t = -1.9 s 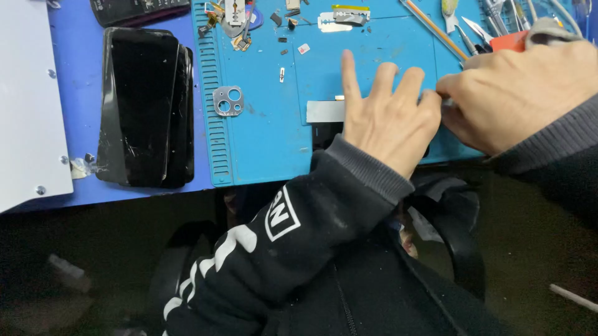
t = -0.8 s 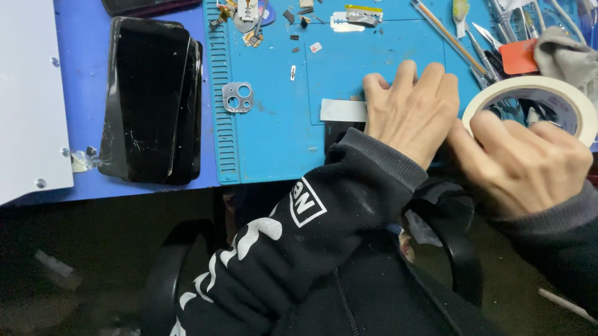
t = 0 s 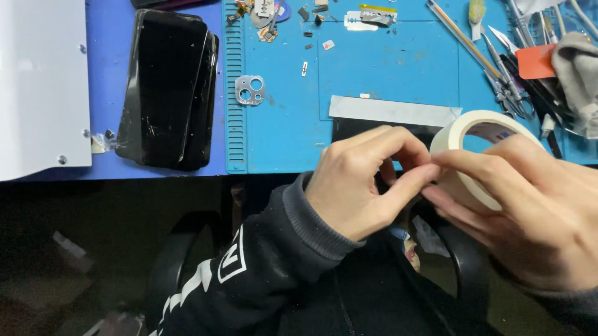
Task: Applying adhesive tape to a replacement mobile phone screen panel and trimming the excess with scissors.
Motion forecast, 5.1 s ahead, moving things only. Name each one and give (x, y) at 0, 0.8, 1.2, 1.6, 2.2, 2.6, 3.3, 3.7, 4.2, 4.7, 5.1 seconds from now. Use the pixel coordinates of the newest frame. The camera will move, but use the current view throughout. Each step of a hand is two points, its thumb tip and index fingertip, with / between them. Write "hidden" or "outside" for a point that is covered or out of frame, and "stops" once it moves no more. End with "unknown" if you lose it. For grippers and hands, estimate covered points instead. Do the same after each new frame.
roll of masking tape: (491, 159) (501, 165) (518, 159) (506, 165) (491, 171) (492, 174) (492, 179) (486, 173) (487, 171) (481, 153) (481, 144)
left hand: (436, 173)/(420, 166) (319, 144)/(310, 146) (313, 147)/(300, 154) (315, 145)/(303, 149) (317, 143)/(306, 150) (318, 143)/(307, 150) (317, 144)/(307, 150) (314, 145)/(305, 149) (311, 142)/(303, 146) (309, 132)/(302, 131) (392, 203)/(356, 117)
right hand: (431, 190)/(440, 151) (450, 200)/(455, 173) (497, 179)/(486, 171) (481, 191)/(459, 174) (476, 186)/(452, 173) (473, 190)/(448, 173) (460, 196)/(466, 196) (467, 191)/(447, 176) (466, 194)/(461, 190) (464, 174)/(440, 150) (482, 170)/(459, 138)

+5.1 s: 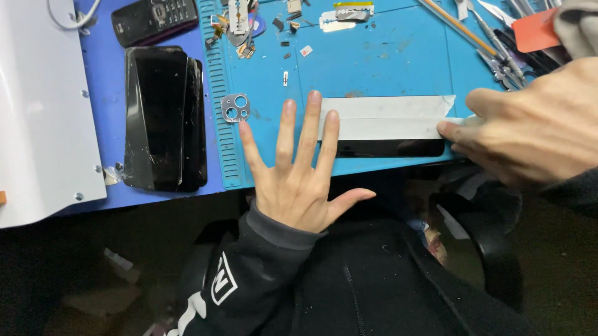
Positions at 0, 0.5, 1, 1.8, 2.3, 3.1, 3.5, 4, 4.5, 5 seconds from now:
roll of masking tape: (475, 122) (480, 113) (480, 113) (479, 118) (477, 123) (475, 122) (476, 121) (492, 121) hidden hidden
left hand: (377, 194)/(328, 112) (482, 206)/(428, 102) (392, 192)/(355, 120) (421, 196)/(367, 120) (403, 187)/(365, 123) (405, 190)/(365, 119) (429, 201)/(401, 117) (460, 205)/(434, 111) (456, 210)/(444, 111) (482, 176)/(436, 99)
right hand: (478, 149)/(451, 119) (487, 133)/(485, 105) (482, 138)/(463, 106) (481, 144)/(456, 113) (479, 148)/(455, 117) (471, 144)/(461, 116) (469, 145)/(457, 117) (484, 145)/(467, 88) (498, 124)/(518, 114) (482, 120)/(491, 105)

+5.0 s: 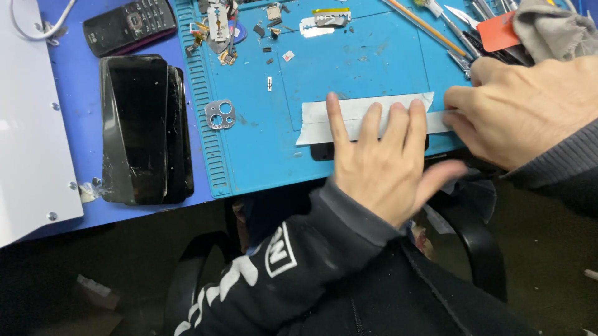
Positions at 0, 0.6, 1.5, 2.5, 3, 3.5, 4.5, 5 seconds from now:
roll of masking tape: hidden hidden hidden (500, 174) hidden hidden (492, 146) (491, 147)
left hand: (462, 171)/(413, 101) (427, 119)/(439, 108) (418, 94)/(439, 37) (289, 189)/(282, 193) (270, 148)/(256, 157) (290, 164)/(272, 176) stops
right hand: (457, 120)/(464, 106) (467, 126)/(478, 121) (491, 167)/(476, 137) (463, 196)/(474, 159) unknown

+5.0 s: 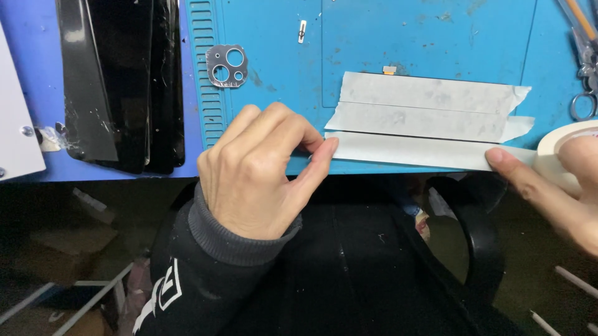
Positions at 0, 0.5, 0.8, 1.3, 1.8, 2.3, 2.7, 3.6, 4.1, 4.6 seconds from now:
roll of masking tape: (577, 157) (575, 158) (574, 158) (573, 157) (574, 158) (573, 159) (572, 160) (573, 155) (579, 151) outside
left hand: (329, 141)/(307, 151) (329, 142)/(306, 151) (328, 142)/(306, 151) (327, 142)/(305, 153) (328, 141)/(306, 152) (328, 143)/(306, 151) (327, 144)/(307, 152) (326, 138)/(304, 149) (328, 135)/(302, 147) (425, 204)/(426, 145)
right hand: (545, 176)/(512, 154) (552, 177)/(504, 156) (537, 180)/(498, 156) (537, 180)/(497, 157) (533, 182)/(501, 158) (522, 182)/(509, 161) (512, 183)/(504, 160) (519, 178)/(496, 156) (538, 179)/(492, 148) (546, 180)/(498, 144)

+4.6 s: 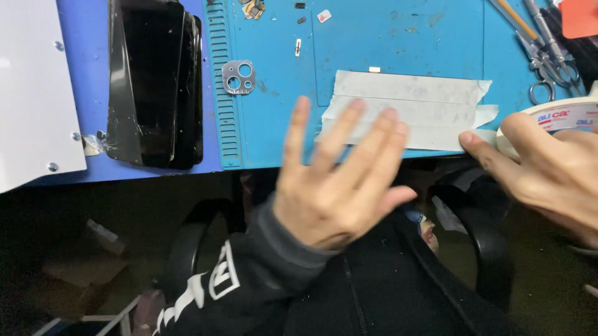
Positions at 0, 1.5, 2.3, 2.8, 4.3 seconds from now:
roll of masking tape: (556, 126) outside hidden hidden outside
left hand: (398, 178)/(388, 123) (496, 219)/(487, 113) (476, 199)/(515, 108) (507, 122)/(522, 109) (587, 272)/outside
right hand: (517, 164)/(470, 136) (534, 168)/(506, 111) (534, 129)/(565, 119) (541, 133)/(564, 134) outside

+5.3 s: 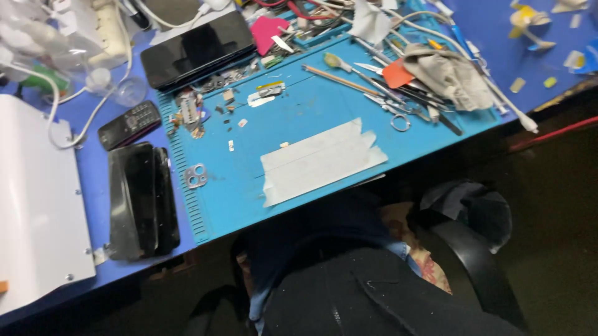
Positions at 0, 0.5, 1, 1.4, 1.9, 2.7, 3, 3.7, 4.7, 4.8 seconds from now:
phone screen panel with tape: (320, 162) (320, 162) (320, 162) (320, 162) (307, 184) (257, 180) (269, 174) (283, 195) stops
small metal scissors: (394, 111) (394, 111) (394, 111) (394, 111) (394, 111) (394, 111) (394, 111) (393, 125) (416, 143) (392, 155)

